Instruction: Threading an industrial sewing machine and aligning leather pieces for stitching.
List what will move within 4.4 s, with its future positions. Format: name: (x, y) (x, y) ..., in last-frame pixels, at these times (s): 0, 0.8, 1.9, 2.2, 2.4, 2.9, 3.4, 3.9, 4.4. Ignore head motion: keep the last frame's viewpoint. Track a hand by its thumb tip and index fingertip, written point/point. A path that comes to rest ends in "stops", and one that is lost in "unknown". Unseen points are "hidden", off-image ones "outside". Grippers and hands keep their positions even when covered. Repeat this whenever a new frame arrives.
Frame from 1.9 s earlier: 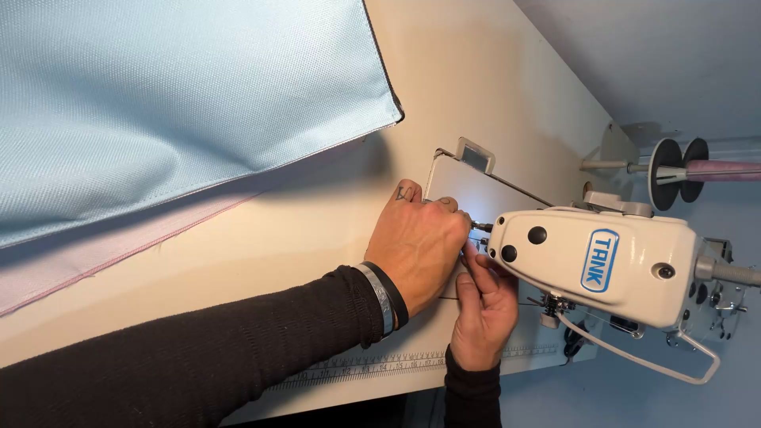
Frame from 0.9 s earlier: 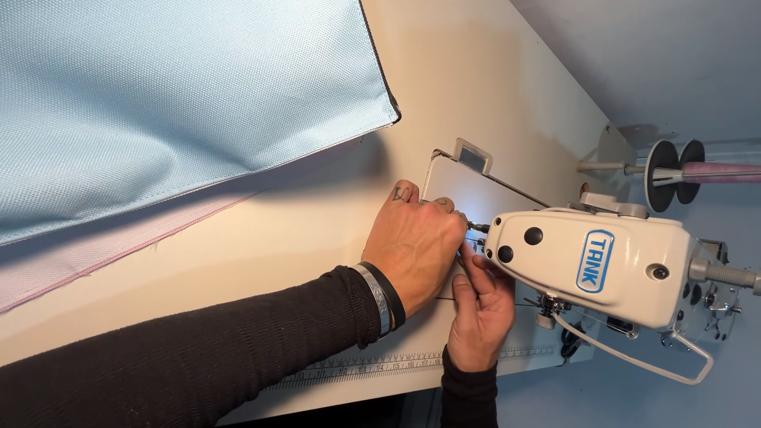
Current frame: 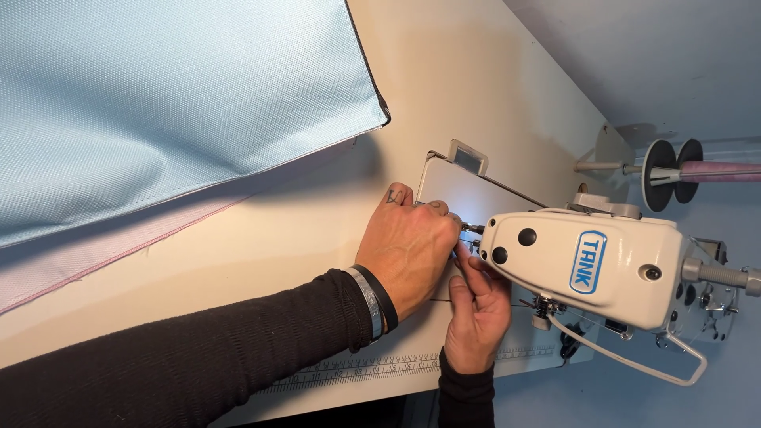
pink sewing thread end: hidden hidden (465, 249) (477, 259) (485, 288) (549, 367) (556, 363) (501, 274) (466, 231)
left hand: (434, 255)/(434, 245) (433, 255)/(437, 244) (442, 247)/(440, 244) (471, 256)/(466, 253) (475, 296)/(472, 294) (543, 372)/(536, 375) (552, 361)/(532, 362) (503, 275)/(481, 276) (463, 233)/(454, 234)
right hand: (455, 279)/(464, 255) (455, 279)/(464, 254) (463, 283)/(467, 255) (467, 295)/(473, 276) (493, 327)/(507, 316) (538, 364)/(572, 364) (554, 365)/(584, 369) (469, 346)/(486, 331) (441, 304)/(444, 292)

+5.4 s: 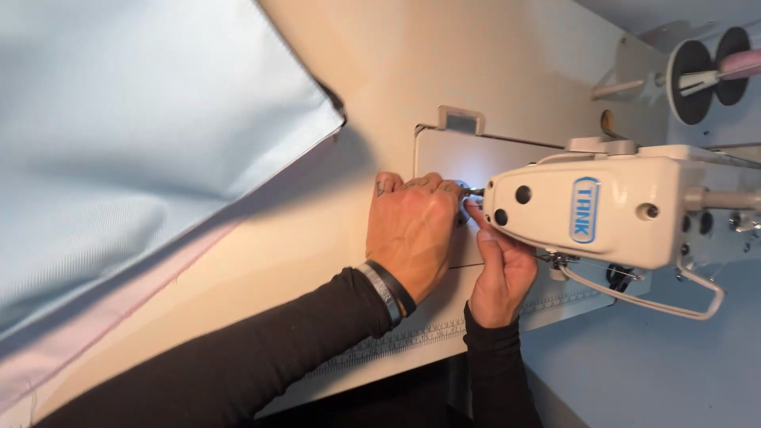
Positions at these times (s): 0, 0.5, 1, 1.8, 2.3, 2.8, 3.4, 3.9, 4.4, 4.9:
left hand: (442, 224)/(449, 208) (440, 223)/(439, 204) stops
right hand: (483, 232)/(477, 208) (475, 236)/(473, 205) (476, 235)/(491, 200) (477, 235)/(487, 206) (477, 234)/(488, 200) (473, 231)/(490, 196) (475, 229)/(489, 198) (476, 230)/(483, 206) stops

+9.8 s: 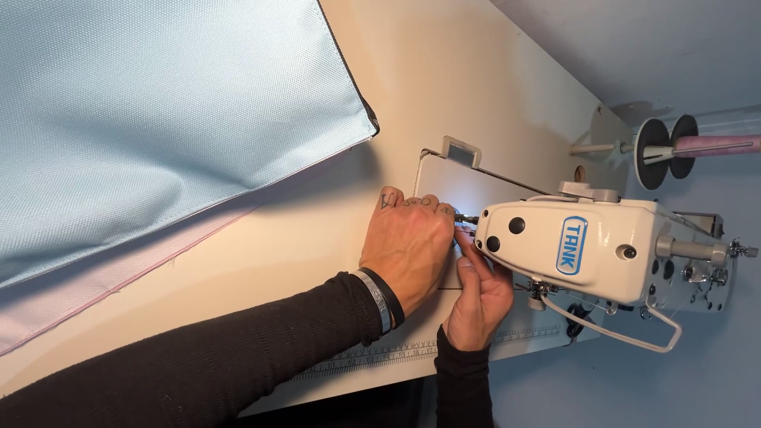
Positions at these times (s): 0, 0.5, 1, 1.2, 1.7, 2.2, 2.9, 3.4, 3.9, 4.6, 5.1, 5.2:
black-handled scissors: (575, 319) (575, 319) (575, 319) (575, 319) (575, 319) (575, 319) (575, 319) (575, 319) (575, 319) (575, 319) (532, 326) (517, 372)
pink sewing thread end: hidden hidden (461, 234) (460, 233) (462, 231) (471, 242) (479, 256) (481, 257) (514, 337) (512, 362) (534, 360) (547, 368)
left hand: (435, 243)/(435, 229) (436, 244)/(439, 228) (436, 244)/(439, 231) (441, 243)/(437, 233) (443, 242)/(437, 234) (461, 242)/(449, 242) (474, 251)/(462, 251) (481, 252)/(467, 249) (512, 340)/(493, 336) (512, 363)/(507, 364) (531, 360)/(535, 356) (542, 367)/(547, 364)
right hand: (464, 261)/(478, 231) (465, 263)/(479, 233) (469, 265)/(480, 254) (456, 270)/(463, 246) (459, 272)/(466, 245) (482, 267)/(492, 262) (478, 267)/(478, 265) (486, 268)/(488, 280) (509, 342)/(533, 331) (546, 342)/(547, 338) (523, 349)/(514, 359) (517, 395)/(502, 381)

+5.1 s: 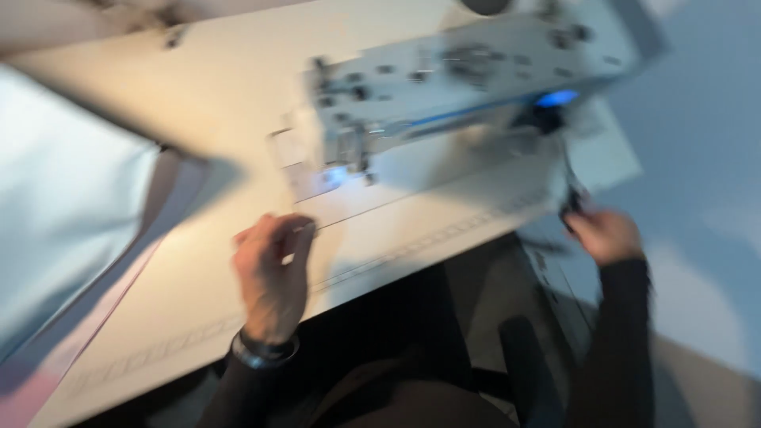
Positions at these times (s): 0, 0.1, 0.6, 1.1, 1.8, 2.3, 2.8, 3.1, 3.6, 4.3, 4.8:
black-handled scissors: (573, 193) (566, 249) (374, 284) (468, 245) (506, 184) stops
pink sewing thread end: (316, 227) (320, 227) (314, 224) (302, 228) (299, 159) (291, 159) (290, 162) stops
left hand: (312, 228)/(308, 224) (314, 229)/(311, 225) (307, 235)/(306, 232) (297, 231)/(293, 231) (292, 164)/(292, 166) (285, 169)/(288, 170) (285, 179)/(287, 169) (286, 180)/(286, 176) stops
right hand: (570, 221)/(573, 237) (575, 272)/(558, 265) (377, 347)/(369, 313) (476, 280)/(485, 269) (383, 196)/(381, 180) (338, 181)/(331, 163) (347, 183)/(346, 166) (349, 183)/(348, 167) (351, 184)/(346, 171) stops

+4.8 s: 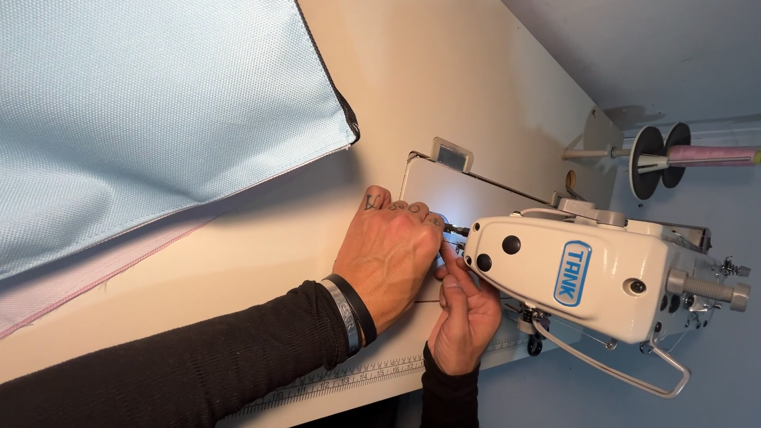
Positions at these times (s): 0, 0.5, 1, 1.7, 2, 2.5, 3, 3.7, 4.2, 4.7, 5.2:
pink sewing thread end: (445, 241) (446, 240) (452, 245) (455, 246) (457, 246) (441, 245) (439, 241) (427, 229) (438, 232) stops
left hand: (428, 259)/(419, 244) (427, 257)/(420, 243) (426, 250)/(426, 245) (445, 241)/(434, 245) (446, 241)/(435, 243) (442, 243)/(433, 241) (447, 241)/(432, 241) (435, 232)/(426, 231) (406, 233)/(411, 216) (401, 239)/(408, 215) (397, 239)/(409, 216)
right hand: (450, 280)/(455, 260) (451, 279)/(455, 259) (464, 280)/(470, 258) (453, 278)/(454, 266) (442, 257)/(445, 261) (437, 257)/(440, 249) (436, 257)/(427, 247) (419, 248)/(421, 246) (445, 254)/(463, 237) (449, 252)/(456, 240) (448, 252)/(457, 239)

